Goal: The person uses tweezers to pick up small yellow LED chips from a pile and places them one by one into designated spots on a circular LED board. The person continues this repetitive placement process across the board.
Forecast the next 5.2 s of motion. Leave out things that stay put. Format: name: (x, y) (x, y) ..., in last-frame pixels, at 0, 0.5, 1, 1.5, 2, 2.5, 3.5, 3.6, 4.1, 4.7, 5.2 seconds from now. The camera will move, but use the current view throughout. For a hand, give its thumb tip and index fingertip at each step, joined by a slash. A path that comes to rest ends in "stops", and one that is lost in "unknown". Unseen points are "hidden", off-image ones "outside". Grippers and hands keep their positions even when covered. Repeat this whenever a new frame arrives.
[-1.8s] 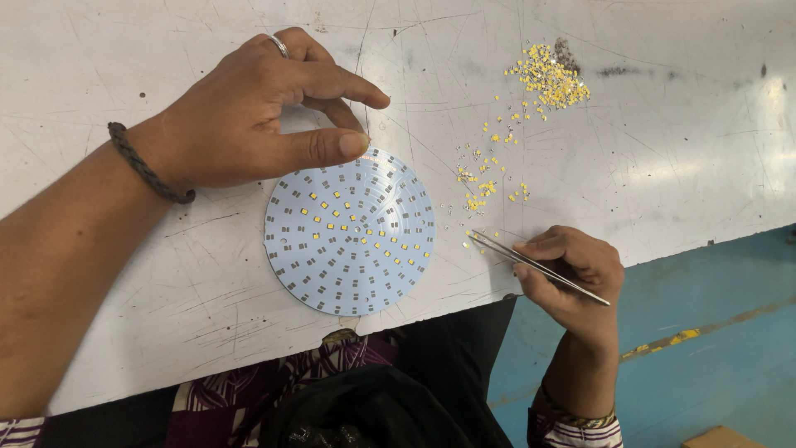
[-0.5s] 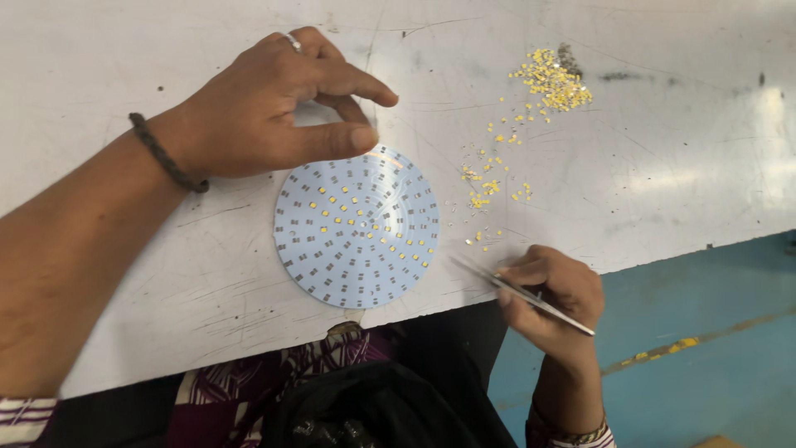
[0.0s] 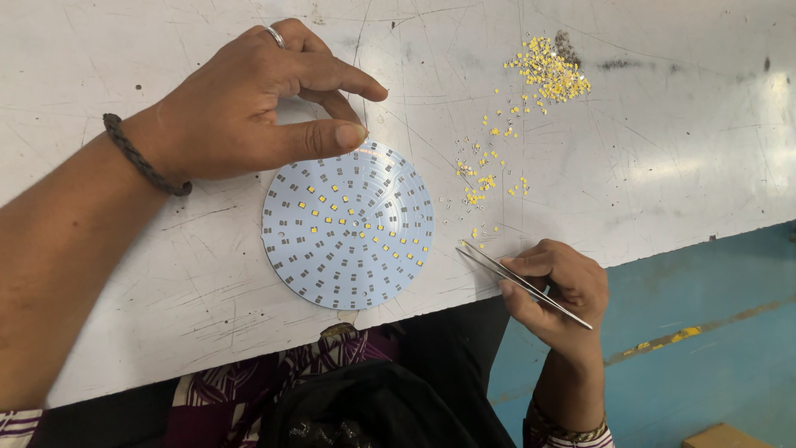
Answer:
metal tweezers: (526, 286) (533, 285) (468, 321) (484, 312) (479, 295) (550, 284) (500, 311) (451, 320) (420, 320) (421, 314) (543, 302)
left hand: (359, 153)/(378, 102) (362, 150)/(377, 100) (363, 152)/(371, 100) (364, 150)/(369, 101) (360, 145)/(367, 99) (361, 149)/(378, 97) (369, 141)/(376, 98) (369, 140)/(373, 95) (365, 132)/(365, 88) (364, 128)/(361, 83) (355, 130)/(361, 85)
right hand: (501, 278)/(517, 269) (510, 275)/(524, 268) (441, 303)/(456, 293) (455, 290)/(471, 285) (454, 285)/(467, 276) (529, 265)/(537, 266) (477, 288)/(487, 286) (430, 302)/(444, 299) (399, 297)/(415, 293) (397, 291)/(412, 284) (523, 278)/(532, 279)

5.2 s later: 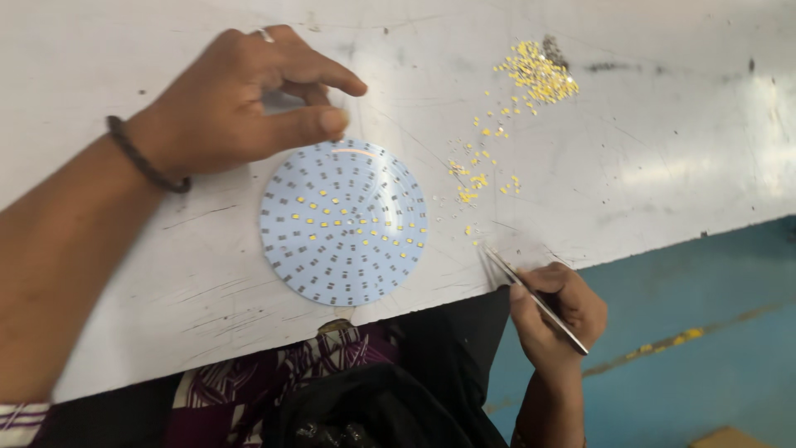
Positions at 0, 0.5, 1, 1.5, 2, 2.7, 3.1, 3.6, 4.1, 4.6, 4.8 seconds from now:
metal tweezers: (537, 301) (530, 296) (529, 300) (529, 294) (450, 312) (488, 306) (519, 304) (513, 293) (507, 301) (416, 330) (414, 329)
left hand: (346, 131)/(353, 90) (341, 140)/(351, 95) (341, 136)/(351, 95) (345, 133)/(354, 90) (349, 127)/(351, 91) (349, 128)/(356, 90) (347, 133)/(357, 89) (346, 134)/(353, 92) (349, 132)/(355, 90) (342, 120)/(339, 96) (341, 119)/(338, 96)
right hand: (518, 277)/(526, 278) (510, 281)/(523, 278) (507, 285)/(521, 281) (509, 281)/(522, 279) (430, 295)/(443, 293) (468, 283)/(478, 280) (497, 284)/(510, 281) (493, 276)/(504, 273) (486, 280)/(498, 283) (396, 306)/(411, 306) (392, 305)/(409, 306)

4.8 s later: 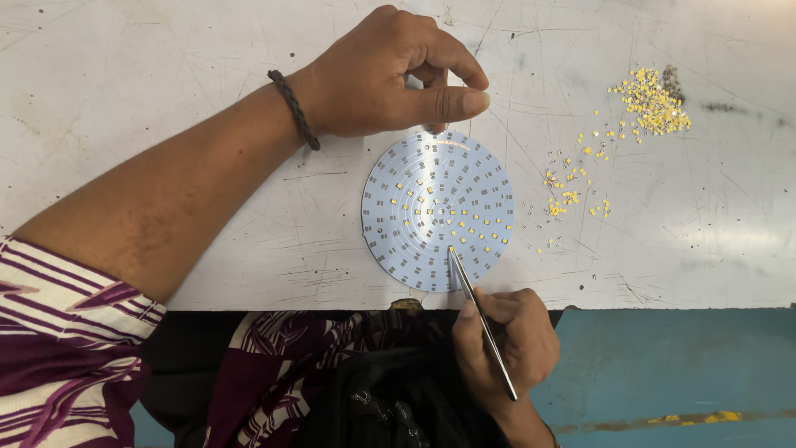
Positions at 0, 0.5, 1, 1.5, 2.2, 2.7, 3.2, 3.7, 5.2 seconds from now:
metal tweezers: (484, 324) (555, 324) (583, 322) (568, 331) (501, 329) (597, 318) (591, 317) (584, 326) (616, 308)
left hand: (480, 111)/(469, 93) (476, 105)/(476, 85) (477, 113)/(476, 90) (474, 107)/(476, 86) (480, 110)/(473, 90) (483, 113)/(485, 91) stops
right hand: (467, 296)/(483, 301) (540, 294)/(551, 297) (569, 297)/(585, 306) (548, 303)/(560, 309) (482, 305)/(499, 311) (583, 295)/(594, 296) (578, 294)/(590, 295) (563, 300)/(575, 304) (588, 288)/(598, 287)

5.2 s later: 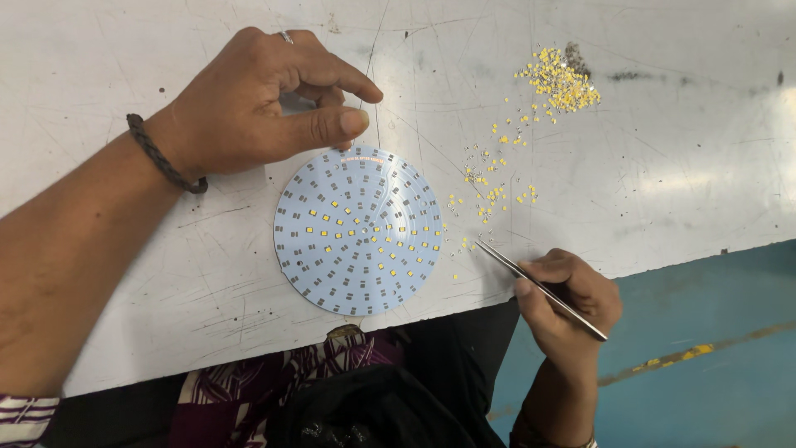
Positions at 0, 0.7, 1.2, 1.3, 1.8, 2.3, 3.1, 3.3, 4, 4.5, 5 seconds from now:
metal tweezers: (542, 290) (509, 272) (509, 273) (508, 272) (500, 298) (463, 307) (527, 285) (528, 285) (511, 295) (505, 289) (536, 282)
right hand: (515, 276)/(524, 272) (488, 266)/(498, 256) (486, 265)/(497, 256) (483, 264)/(495, 255) (475, 283)/(484, 278) (436, 295)/(453, 288) (508, 270)/(519, 269) (508, 269)/(518, 268) (485, 288)/(497, 280) (482, 289)/(489, 277) (511, 276)/(521, 269)

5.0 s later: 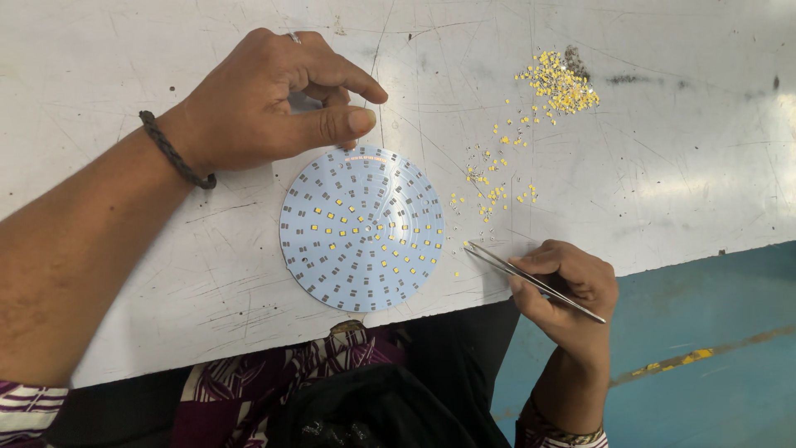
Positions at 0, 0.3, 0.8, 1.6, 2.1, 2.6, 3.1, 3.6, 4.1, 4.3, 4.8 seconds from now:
metal tweezers: (536, 283) (533, 283) (492, 314) (521, 308) (489, 315) (480, 316) (541, 284) (539, 289) (579, 276) (614, 258) (479, 261)
left hand: (369, 130)/(372, 101) (370, 130)/(371, 100) (369, 128)/(366, 100) (371, 122)/(367, 95) (371, 108)/(367, 90) (372, 113)/(366, 96) (380, 114)/(375, 90) (387, 120)/(379, 94) (369, 128)/(371, 100) (378, 113)/(382, 92) (375, 105)/(372, 95)
right hand: (512, 276)/(521, 269) (508, 276)/(518, 268) (470, 303)/(485, 298) (496, 297)/(510, 290) (468, 302)/(480, 297) (456, 304)/(470, 299) (521, 271)/(529, 268) (521, 274)/(530, 270) (598, 282)/(587, 291) (642, 266)/(627, 281) (462, 242)/(466, 237)

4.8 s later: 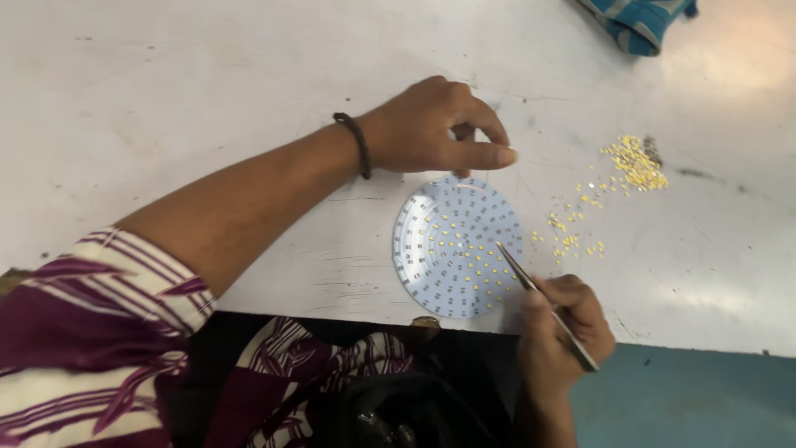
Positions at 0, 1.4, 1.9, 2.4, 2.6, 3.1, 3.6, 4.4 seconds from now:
metal tweezers: (549, 307) (518, 278) (531, 263) (651, 352) (635, 340) (651, 316) (634, 320) (621, 326)
round pale blue LED board: (458, 246) (458, 246) (458, 246) (458, 246) (458, 246) (501, 239) (483, 241) (474, 241)
left hand: (505, 163)/(492, 155) (508, 142)/(489, 147) unknown
right hand: (536, 288)/(539, 285) (505, 259)/(510, 264) (523, 245)/(534, 244) (670, 356)/(650, 332) (666, 353)/(643, 325) (676, 328)/(652, 296) (661, 326)/(636, 306) (651, 336)/(620, 315)

